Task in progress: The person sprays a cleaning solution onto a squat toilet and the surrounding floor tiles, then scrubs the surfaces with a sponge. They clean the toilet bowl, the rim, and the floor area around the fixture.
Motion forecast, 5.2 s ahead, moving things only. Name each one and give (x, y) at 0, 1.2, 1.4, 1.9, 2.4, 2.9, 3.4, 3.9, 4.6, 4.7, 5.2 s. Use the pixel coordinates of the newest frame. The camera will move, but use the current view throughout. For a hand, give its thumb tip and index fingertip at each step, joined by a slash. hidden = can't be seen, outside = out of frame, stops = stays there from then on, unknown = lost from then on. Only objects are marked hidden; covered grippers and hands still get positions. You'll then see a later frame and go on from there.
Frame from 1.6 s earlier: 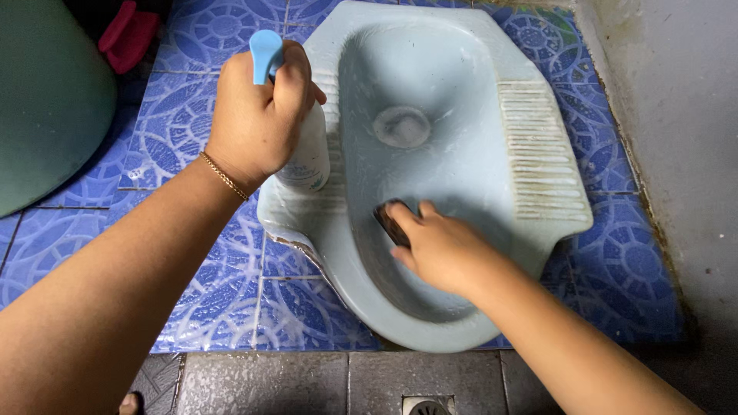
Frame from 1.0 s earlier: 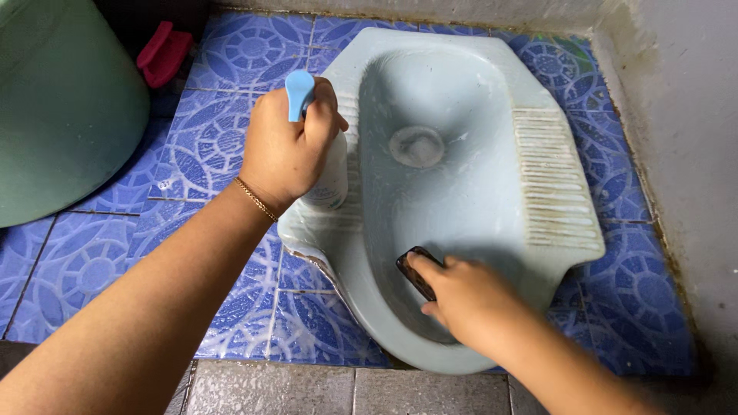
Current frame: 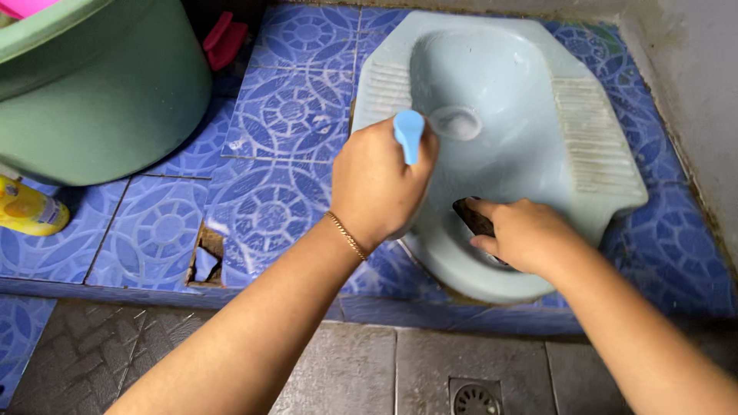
white pump bottle with blue nozzle: (401, 184) (398, 252) (402, 284) outside outside (322, 409) (320, 403) outside stops
small dark scrub brush: (477, 220) (464, 237) (503, 270) (470, 399) (421, 404) (404, 398) (409, 396) (411, 392) (415, 397) stops
left hand: (430, 130)/(420, 146) (421, 204)/(417, 213) (425, 236)/(422, 242) outside (315, 400)/(314, 401) (322, 391)/(328, 398) (326, 388)/(328, 393) outside/(296, 399) outside outside outside/(392, 411)
right hand: (477, 241)/(469, 202) (473, 254)/(466, 224) (501, 298)/(500, 253) outside/(460, 380) outside/(408, 394) outside/(392, 385) outside/(401, 379) (403, 413)/(401, 379) outside/(420, 384) outside/(421, 387) (407, 411)/(416, 363)

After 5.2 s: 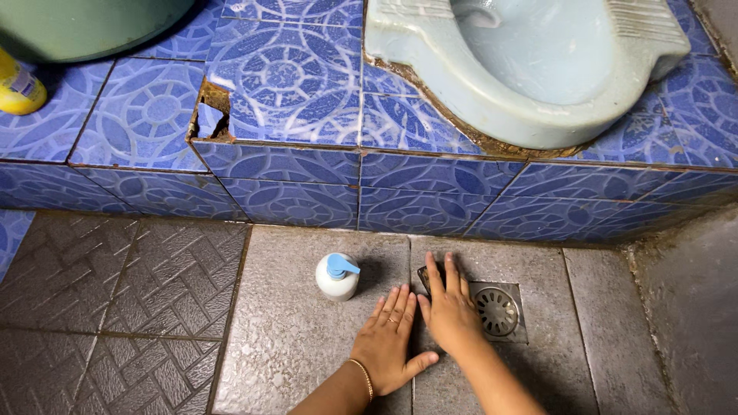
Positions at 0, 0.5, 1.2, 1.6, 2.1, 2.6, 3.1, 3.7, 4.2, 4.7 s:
small dark scrub brush: (434, 280) (443, 275) (446, 285) (446, 285) (446, 285) (446, 285) (407, 289) (427, 257) (396, 257) (405, 260)
left hand: (438, 355)/(409, 293) (434, 361)/(407, 297) (344, 286)/(395, 273) (337, 288)/(394, 274) (340, 295)/(386, 274) (378, 302)/(385, 287) (388, 348)/(389, 320) (375, 254)/(378, 226) (380, 246)/(376, 213) (350, 243)/(351, 209)
right hand: (423, 296)/(430, 252) (434, 293)/(435, 258) (408, 328)/(405, 287) (391, 346)/(384, 299) (390, 342)/(404, 293) (412, 331)/(418, 307) (417, 308)/(414, 278) (427, 258)/(432, 247) (405, 268)/(406, 248) (405, 281)/(403, 264)

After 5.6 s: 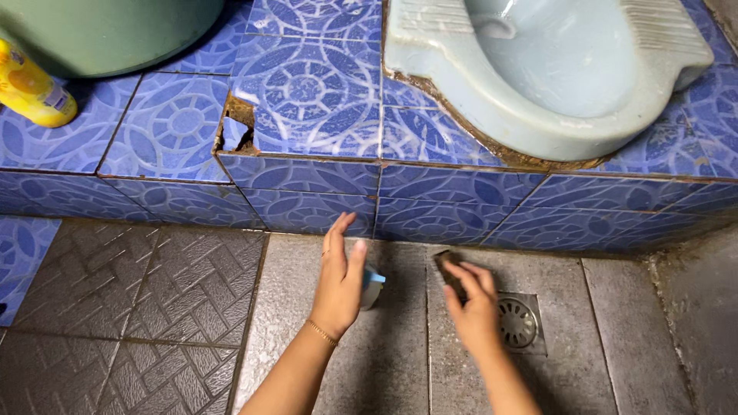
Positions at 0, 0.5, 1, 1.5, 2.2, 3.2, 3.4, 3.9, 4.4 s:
white pump bottle with blue nozzle: (369, 286) (370, 280) (354, 267) (312, 238) (289, 228) (325, 241) (327, 241) (397, 262) (454, 268)
small dark scrub brush: (451, 272) (394, 306) (427, 256) (363, 250) (372, 249) (378, 289) (504, 267) (520, 291) (510, 328)
left hand: (358, 249)/(354, 216) (369, 275)/(367, 233) (349, 260)/(365, 230) (305, 236)/(317, 205) (288, 232)/(298, 202) (330, 233)/(344, 210) (331, 234)/(345, 212) (397, 255)/(410, 233) (440, 263)/(454, 239)
right hand: (447, 285)/(451, 262) (386, 312)/(397, 286) (412, 276)/(412, 258) (370, 268)/(362, 254) (390, 269)/(365, 259) (384, 299)/(384, 287) (479, 264)/(496, 267) (502, 299)/(516, 296) (497, 341)/(500, 321)

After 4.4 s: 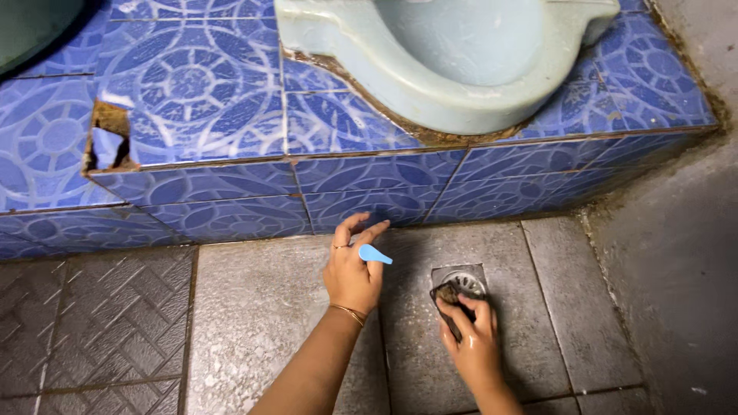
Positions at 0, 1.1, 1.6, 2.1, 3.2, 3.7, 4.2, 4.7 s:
white pump bottle with blue nozzle: (370, 263) (392, 266) (390, 265) (370, 262) (248, 262) (248, 262) (252, 263) (252, 256)
small dark scrub brush: (451, 303) (453, 261) (444, 246) (431, 240) (426, 245) (421, 261) (423, 288) (333, 319)
left hand: (374, 253)/(385, 226) (395, 253)/(407, 230) (396, 255)/(408, 232) (372, 251)/(383, 218) (241, 247)/(255, 219) (241, 247)/(254, 219) (244, 253)/(260, 223) (246, 245)/(261, 219)
right hand: (444, 316)/(443, 298) (441, 286)/(448, 271) (436, 259)/(443, 251) (423, 254)/(425, 238) (411, 248)/(419, 240) (406, 273)/(414, 258) (418, 296)/(428, 297) (319, 338)/(330, 325)

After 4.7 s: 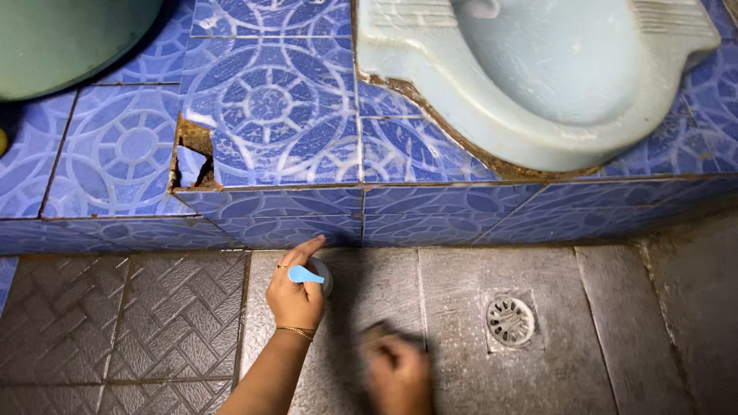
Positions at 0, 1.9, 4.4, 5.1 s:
white pump bottle with blue nozzle: (312, 278) (275, 309) (250, 315) (425, 353)
small dark scrub brush: (379, 341) (511, 375) (424, 271) (514, 354)
left hand: (307, 267)/(323, 241) (271, 293)/(286, 269) (250, 301)/(265, 280) (430, 335)/(444, 322)
right hand: (365, 359)/(375, 346) (479, 378)/(487, 378) (413, 278)/(416, 269) (504, 366)/(516, 355)

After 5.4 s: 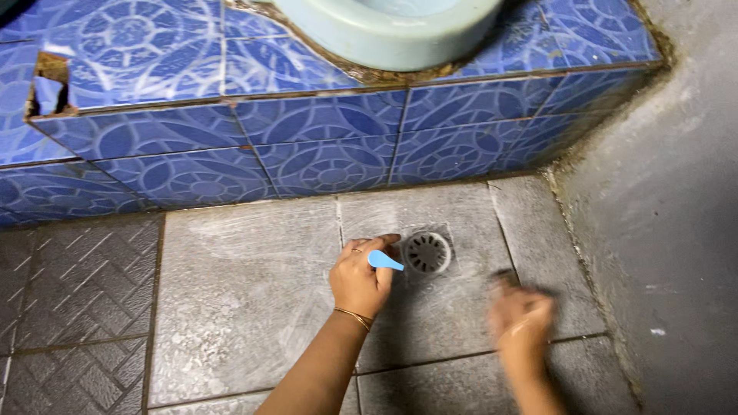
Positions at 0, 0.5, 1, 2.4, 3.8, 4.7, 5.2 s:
white pump bottle with blue nozzle: (381, 269) (394, 271) (395, 270) (444, 253) (317, 271) (286, 271) (285, 271)
small dark scrub brush: (505, 288) (541, 276) (546, 232) (473, 228) (335, 338) (546, 323) (400, 335)
left hand: (383, 254)/(396, 239) (397, 256)/(412, 242) (400, 258)/(410, 254) (450, 248)/(457, 249) (316, 256)/(333, 233) (283, 254)/(301, 236) (285, 255)/(303, 238)
right hand: (493, 304)/(507, 293) (514, 295)/(523, 280) (516, 234)/(528, 238) (478, 235)/(477, 219) (347, 339)/(366, 324) (517, 314)/(530, 310) (394, 343)/(404, 342)

